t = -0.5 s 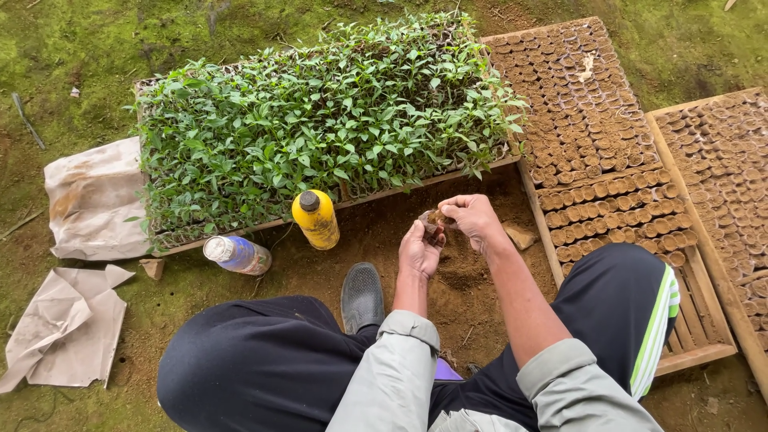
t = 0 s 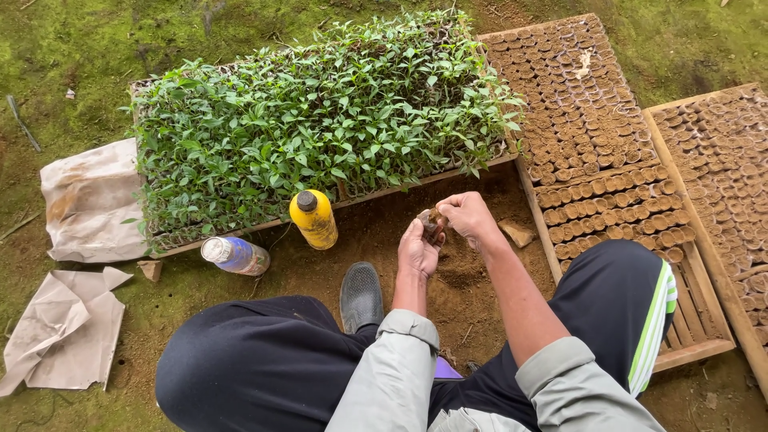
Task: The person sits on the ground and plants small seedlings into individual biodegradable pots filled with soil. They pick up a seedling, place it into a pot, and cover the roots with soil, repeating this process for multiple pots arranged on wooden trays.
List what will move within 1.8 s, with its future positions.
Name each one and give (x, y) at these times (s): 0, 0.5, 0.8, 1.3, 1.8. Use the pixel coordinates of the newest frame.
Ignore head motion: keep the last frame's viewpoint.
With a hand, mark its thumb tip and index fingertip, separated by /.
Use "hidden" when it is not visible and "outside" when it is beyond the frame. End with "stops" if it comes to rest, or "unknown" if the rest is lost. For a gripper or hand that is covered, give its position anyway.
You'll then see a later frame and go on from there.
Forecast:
right hand: (443, 211)/(437, 205) (432, 229)/(429, 217) (435, 225)/(431, 222) (445, 269)/(465, 251) (457, 231)/(456, 225)

